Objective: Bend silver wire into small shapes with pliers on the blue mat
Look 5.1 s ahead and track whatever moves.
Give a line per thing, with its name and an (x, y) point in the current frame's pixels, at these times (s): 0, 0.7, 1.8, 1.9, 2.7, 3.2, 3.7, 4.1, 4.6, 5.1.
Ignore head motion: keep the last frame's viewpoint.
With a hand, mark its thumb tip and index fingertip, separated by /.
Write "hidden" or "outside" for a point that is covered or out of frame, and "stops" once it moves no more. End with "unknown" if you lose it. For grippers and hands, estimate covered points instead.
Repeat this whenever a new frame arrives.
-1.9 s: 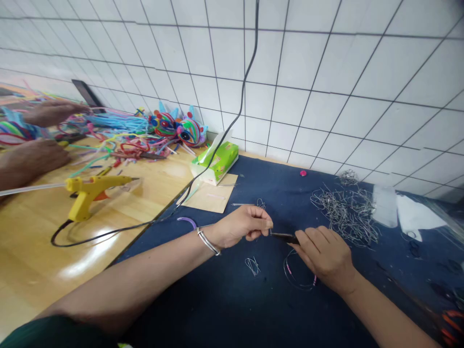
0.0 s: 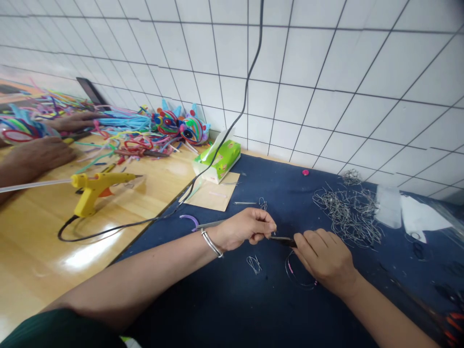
yellow-handled needle-nose pliers: (289, 241) (290, 243) (297, 230) (297, 230) (297, 233) (299, 235) (291, 241) stops
small bent silver wire piece: (254, 264) (254, 264) (254, 264) (254, 264) (256, 270) (260, 268) (263, 242) (265, 239) (263, 241) (265, 238)
left hand: (277, 228)/(273, 230) (276, 224)/(276, 228) (264, 232)/(264, 235) (263, 228)/(264, 232) (251, 263)/(250, 264) (259, 259)/(264, 270) (266, 235)/(269, 232) (268, 234)/(268, 229) (267, 236)/(268, 233) (268, 230)/(270, 230)
right hand: (300, 247)/(296, 237) (295, 247)/(295, 243) (298, 235)/(301, 232) (297, 236)/(301, 232) (298, 237)/(300, 233) (297, 238)/(300, 234) (297, 246)/(296, 237) (299, 249)/(296, 239) stops

